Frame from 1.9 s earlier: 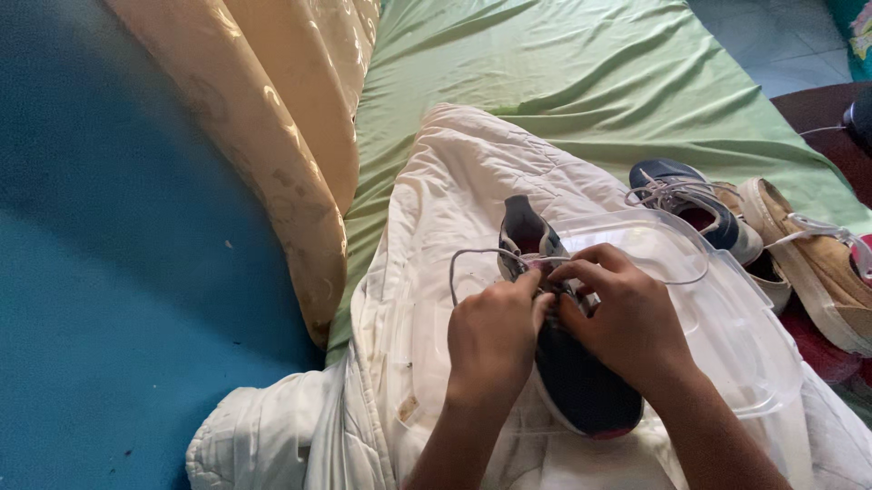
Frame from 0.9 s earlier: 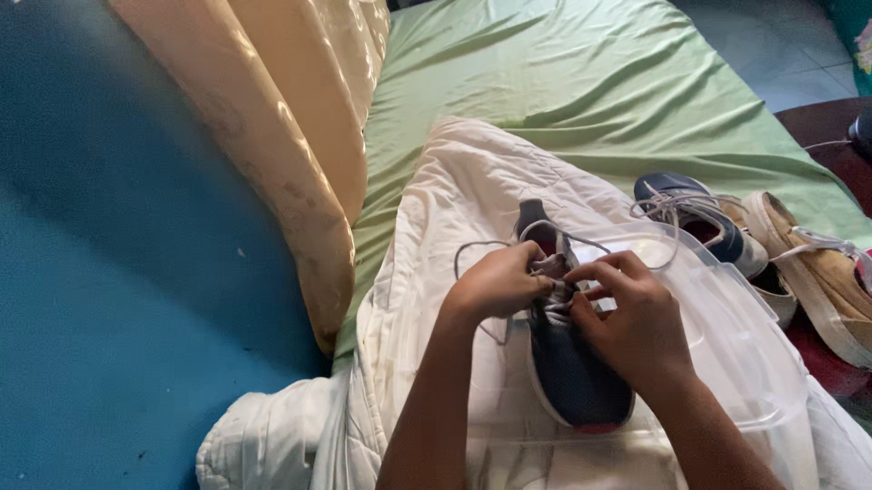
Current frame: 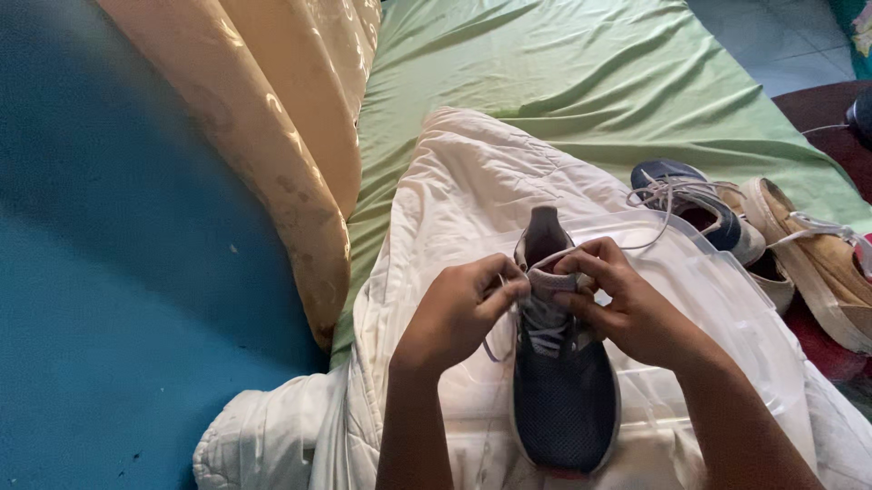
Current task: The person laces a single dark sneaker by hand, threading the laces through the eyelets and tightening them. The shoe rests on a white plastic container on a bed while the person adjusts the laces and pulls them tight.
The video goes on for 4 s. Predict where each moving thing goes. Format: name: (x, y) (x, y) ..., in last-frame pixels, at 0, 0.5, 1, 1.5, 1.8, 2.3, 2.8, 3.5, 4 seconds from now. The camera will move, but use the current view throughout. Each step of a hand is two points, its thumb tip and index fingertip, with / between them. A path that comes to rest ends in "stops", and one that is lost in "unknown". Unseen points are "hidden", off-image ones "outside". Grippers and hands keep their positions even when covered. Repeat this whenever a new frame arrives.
left hand: (519, 285)/(516, 284) (527, 301)/(518, 293) (527, 302)/(515, 296) (537, 316)/(538, 308) (537, 307)/(534, 289) (533, 308)/(523, 296) (536, 305)/(532, 295) (551, 322)/(528, 307) (542, 321)/(530, 303)
right hand: (559, 303)/(548, 277) (555, 301)/(544, 275) (557, 303)/(545, 275) (554, 305)/(543, 280) (553, 301)/(548, 280) (552, 297)/(549, 280) (556, 301)/(548, 283) (551, 298)/(548, 281) (560, 304)/(562, 264)

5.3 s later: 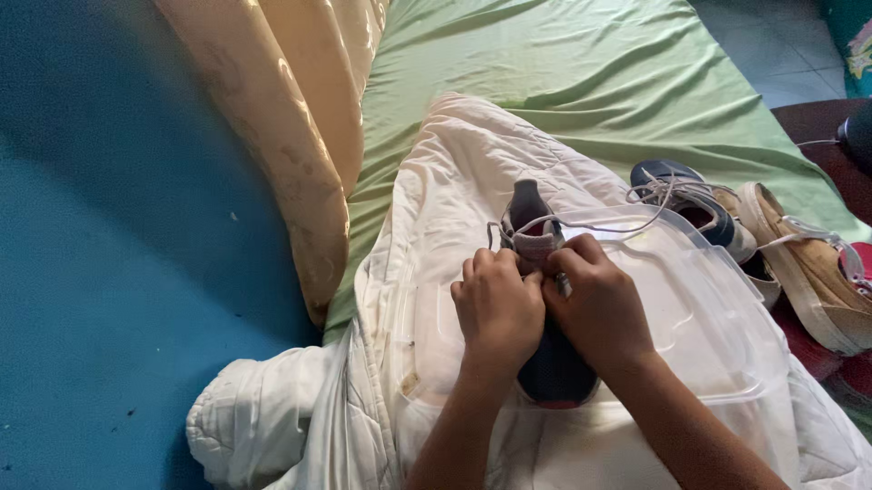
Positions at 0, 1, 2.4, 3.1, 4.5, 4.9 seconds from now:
dark navy sneaker with white stripes: (548, 302) (551, 290) (561, 316) (557, 326) (547, 320) (541, 322)
grey shoelace: (542, 261) (574, 252) (560, 267) (553, 294) (550, 297) (542, 300)
left hand: (538, 272)/(517, 268) (542, 288)/(520, 224) (527, 263)/(518, 264) (527, 278)/(520, 278) (514, 270)/(513, 267) (520, 279)/(533, 264)
right hand: (542, 278)/(552, 267) (839, 213)/(851, 195) (660, 244)/(671, 217) (580, 275)/(565, 250) (605, 324)/(581, 304) (541, 297)/(555, 276)

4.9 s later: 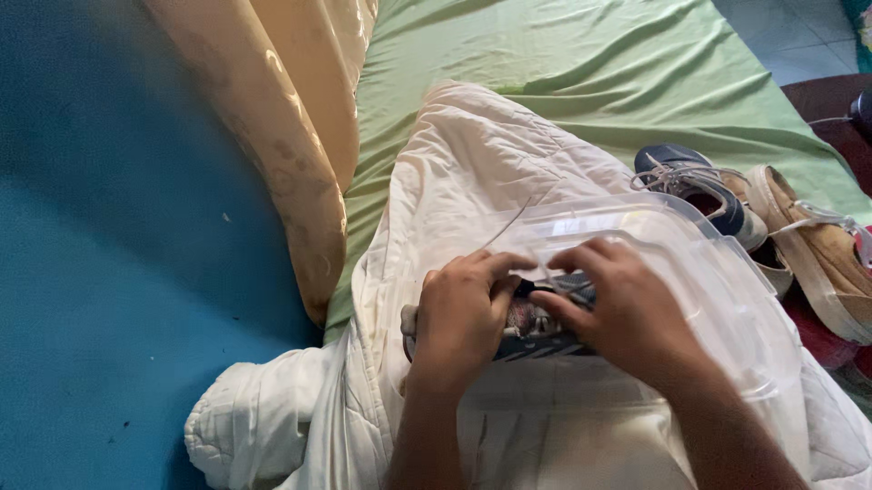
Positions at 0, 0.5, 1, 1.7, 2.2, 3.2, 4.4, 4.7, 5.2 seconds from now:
dark navy sneaker with white stripes: (542, 323) (539, 323) (542, 321) (544, 324) (573, 349) (585, 351) (579, 357) stops
grey shoelace: (542, 299) (535, 306) (536, 297) (536, 297) (575, 328) (596, 315) (566, 326) (571, 311) (573, 298)
left hand: (519, 278)/(533, 263) (506, 271)/(502, 267) (516, 278)/(507, 270) (528, 284)/(516, 270) (556, 311)/(544, 293) (545, 326)/(542, 306) (526, 319)/(526, 299) (528, 325)/(527, 305) (538, 305)/(517, 284)
right hand: (542, 296)/(557, 273) (546, 307)/(550, 293) (542, 304)/(549, 295) (531, 301)/(542, 299) (548, 294)/(551, 303) (645, 208)/(646, 217) (564, 288)/(557, 278) (615, 227)/(620, 224) (650, 215)/(660, 194)

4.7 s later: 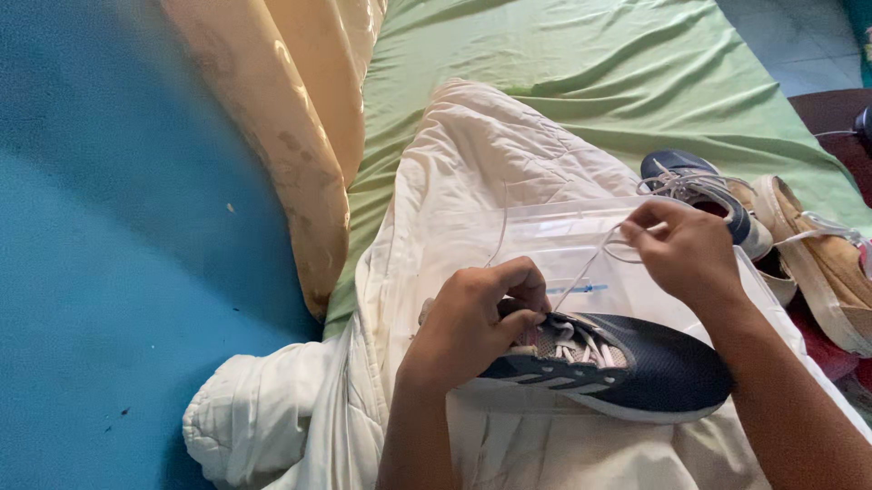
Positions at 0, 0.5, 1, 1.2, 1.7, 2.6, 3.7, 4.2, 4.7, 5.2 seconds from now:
dark navy sneaker with white stripes: (586, 361) (588, 360) (546, 344) (511, 324) (533, 318) stops
grey shoelace: (575, 313) (579, 300) (536, 292) (517, 278) (531, 274) (525, 275) (525, 275) (537, 278) (545, 273) (558, 276)
left hand: (536, 325)/(536, 305) (549, 305)/(528, 283) (476, 281)/(485, 270) (500, 267)/(489, 232) (517, 241)/(512, 245) (384, 225)/(405, 211) (328, 235)/(355, 216) (460, 242)/(450, 290) (557, 285)/(540, 242) (578, 299)/(568, 272)
right hand: (623, 231)/(627, 228) (660, 220)/(671, 198) (595, 356)/(592, 351) (561, 391)/(554, 384) (583, 265)/(566, 255) (789, 201)/(765, 187) (714, 197)/(701, 200) (722, 216)/(702, 222) (714, 227)/(689, 224) (697, 230)/(672, 234)

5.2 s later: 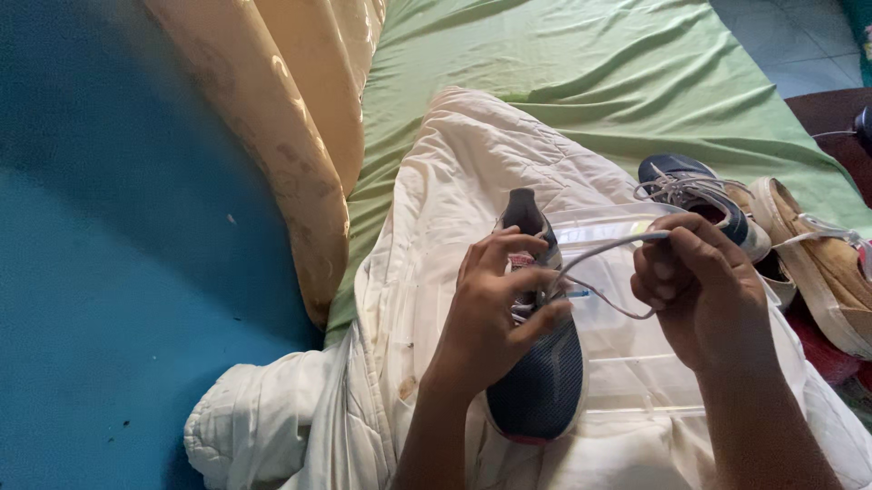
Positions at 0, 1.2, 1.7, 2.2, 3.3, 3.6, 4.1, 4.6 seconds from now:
grey shoelace: (552, 283) (531, 271) (546, 283) (545, 285) (536, 281) (518, 281) (505, 273) (524, 282)
left hand: (570, 306)/(560, 279) (527, 288)/(523, 259) (524, 287)/(525, 259) (524, 291)/(532, 262) (524, 273)/(528, 262) (501, 256)/(502, 255) (358, 243)/(366, 242) (532, 279)/(532, 260)
right hand: (688, 235)/(663, 240) (530, 246)/(526, 234) (563, 271)/(569, 265) (549, 273)/(554, 266) (535, 294)/(531, 240) (563, 293)/(539, 253) (582, 293)/(539, 253) (592, 294)/(536, 251)

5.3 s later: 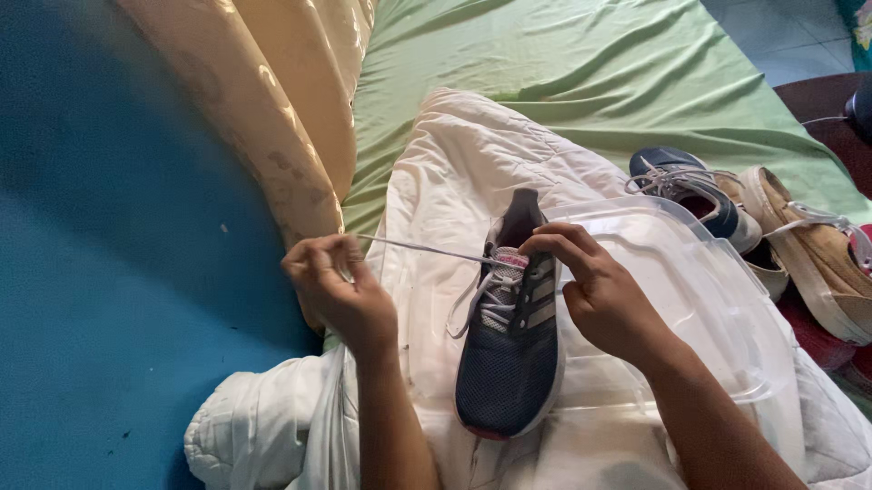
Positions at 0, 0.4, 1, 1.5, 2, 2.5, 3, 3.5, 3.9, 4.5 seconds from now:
dark navy sneaker with white stripes: (512, 321) (503, 320) (513, 320) (536, 328) stops
grey shoelace: (490, 272) (481, 274) (501, 279) (508, 279) (509, 280) (511, 277) (510, 285) (516, 300) stops
left hand: (354, 235)/(351, 244) (315, 250)/(312, 256) (502, 286)/(478, 275) (459, 260)/(457, 281) (373, 277)/(401, 283) (347, 268)/(366, 234) (341, 254)/(349, 228) (461, 260)/(481, 234) (469, 279)/(486, 238) (423, 262)/(409, 252)
right hand: (579, 294)/(523, 252) (575, 295)/(520, 255) (518, 295)/(524, 247) (521, 267)/(519, 257) (595, 233)/(577, 229) (694, 195)/(676, 173) (711, 194)/(677, 181) (599, 260)/(571, 233) (573, 282)/(561, 267) (575, 266)/(572, 237)

